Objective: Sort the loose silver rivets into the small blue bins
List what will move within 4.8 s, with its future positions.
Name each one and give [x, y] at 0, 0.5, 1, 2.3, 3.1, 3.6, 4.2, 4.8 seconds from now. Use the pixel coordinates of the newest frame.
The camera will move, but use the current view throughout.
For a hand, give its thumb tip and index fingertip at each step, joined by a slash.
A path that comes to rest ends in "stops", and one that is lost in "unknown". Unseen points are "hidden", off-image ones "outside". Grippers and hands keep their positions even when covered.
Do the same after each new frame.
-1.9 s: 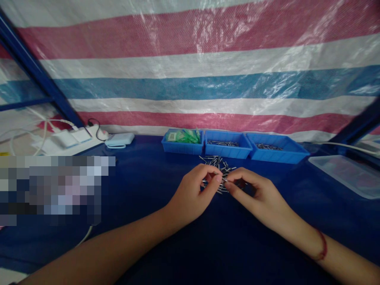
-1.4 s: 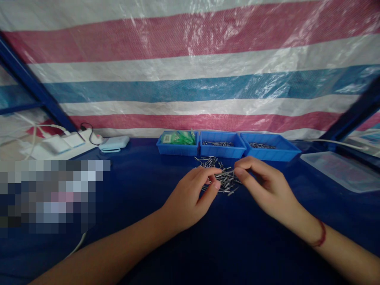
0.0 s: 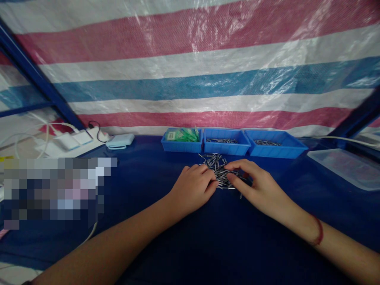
silver rivet: hidden [219, 177] [223, 177] [236, 166] hidden hidden hidden hidden
left hand: [217, 182]/[213, 184] [217, 176]/[215, 178] [221, 177]/[220, 180] [218, 176]/[222, 169] [213, 181]/[210, 182] [224, 181]/[225, 183] [225, 183]/[226, 186] [226, 185]/[226, 188]
right hand: [229, 175]/[225, 170] [225, 181]/[220, 182] [224, 184]/[218, 184] [242, 171]/[241, 171] [243, 167]/[240, 162] [226, 183]/[222, 179] stops

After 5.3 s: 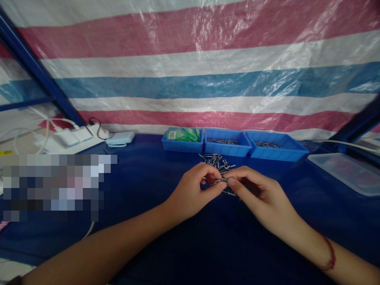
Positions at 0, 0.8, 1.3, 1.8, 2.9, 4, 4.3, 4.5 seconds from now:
silver rivet: hidden hidden hidden hidden [222, 181] [227, 174] [234, 178] [257, 144]
left hand: [223, 185]/[220, 184] [214, 175]/[219, 173] [212, 185]/[212, 186] [213, 185]/[209, 185] [221, 177]/[223, 178] [218, 177]/[221, 175] [220, 177]/[222, 180] [212, 170]/[215, 165]
right hand: [229, 183]/[223, 179] [276, 138]/[278, 135] [242, 162]/[242, 153] [236, 168]/[234, 164] [224, 188]/[224, 193] [234, 179]/[228, 177] [236, 183]/[234, 185] [263, 150]/[259, 154]

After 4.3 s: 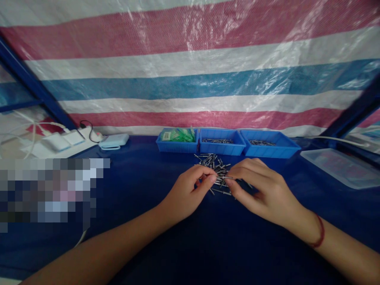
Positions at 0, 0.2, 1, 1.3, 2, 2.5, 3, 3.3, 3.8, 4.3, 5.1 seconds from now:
silver rivet: [227, 178] [250, 143] hidden hidden hidden hidden hidden hidden hidden hidden hidden
silver rivet: hidden hidden [218, 183] [216, 180] [219, 180] [218, 180] [218, 177] [220, 178] [222, 180] [242, 153] hidden
silver rivet: [221, 192] [221, 192] [221, 192] [221, 192] [221, 192] [221, 192] [221, 192] [221, 192] [221, 192] [221, 192] [220, 203]
left hand: [214, 178]/[217, 180] [206, 170]/[209, 165] [213, 185]/[215, 185] [216, 183]/[219, 178] [218, 180]/[219, 180] [217, 180]/[220, 180] [214, 178]/[218, 176] [215, 181]/[218, 179] [219, 185]/[223, 190] [214, 189]/[217, 174] [216, 196]/[213, 198]
right hand: [230, 183]/[228, 186] [256, 149]/[252, 153] [219, 189]/[215, 189] [219, 187]/[216, 190] [218, 188]/[217, 195] [218, 187]/[218, 195] [225, 180]/[222, 181] [224, 182]/[223, 182] [224, 185]/[223, 184] [243, 156]/[244, 157] [259, 144]/[259, 142]

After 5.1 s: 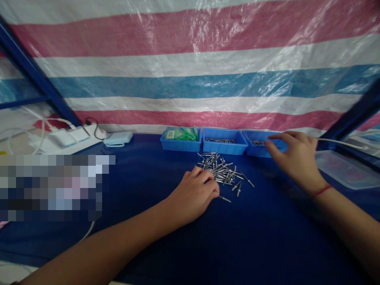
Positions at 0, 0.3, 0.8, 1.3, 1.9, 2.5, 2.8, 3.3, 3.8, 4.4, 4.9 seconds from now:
silver rivet: [224, 199] [219, 176] [221, 179] [223, 182] [223, 179] [224, 176] [226, 173] [250, 150] hidden hidden hidden
left hand: [219, 192]/[216, 195] [217, 177]/[218, 180] [221, 179]/[222, 172] [223, 180]/[224, 180] [222, 179]/[224, 179] [222, 178]/[226, 178] [219, 176]/[223, 174] [215, 171]/[218, 157] [210, 177]/[214, 171] [212, 178]/[210, 178] [215, 171]/[216, 172]
right hand: [261, 144]/[261, 142] [230, 175]/[226, 172] [223, 187]/[215, 184] [222, 188]/[216, 187] [221, 188]/[214, 187] [224, 182]/[220, 185] [229, 177]/[226, 175] [255, 152]/[254, 154] [261, 144]/[262, 139] [235, 166]/[232, 161] [227, 175]/[223, 169]

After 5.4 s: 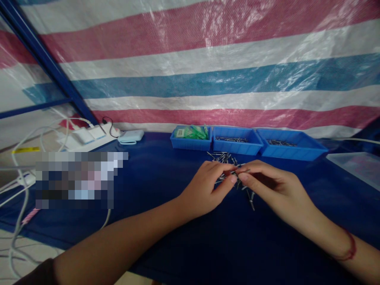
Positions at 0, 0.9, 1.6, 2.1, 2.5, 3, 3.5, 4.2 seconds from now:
left hand: [236, 180]/[238, 174] [237, 179]/[238, 182] [238, 182]/[237, 183] [237, 179]/[235, 178] [233, 175]/[229, 171] [224, 179]/[231, 176] [232, 190]/[234, 186] [243, 191]/[244, 189]
right hand: [240, 178]/[236, 176] [240, 179]/[236, 176] [242, 179]/[236, 176] [242, 178]/[237, 174] [240, 173]/[236, 175] [287, 138]/[287, 140] [242, 173]/[238, 165] [239, 177]/[238, 189]

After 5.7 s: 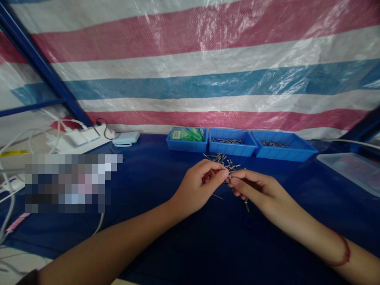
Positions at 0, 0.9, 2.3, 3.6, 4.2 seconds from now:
left hand: [227, 174]/[228, 175] [224, 173]/[228, 171] [223, 176]/[223, 180] [231, 183]/[231, 182] [227, 178]/[224, 177]
right hand: [230, 181]/[226, 185] [234, 179]/[234, 177] [232, 183]/[225, 176] [234, 181]/[231, 181] [237, 174]/[233, 177]

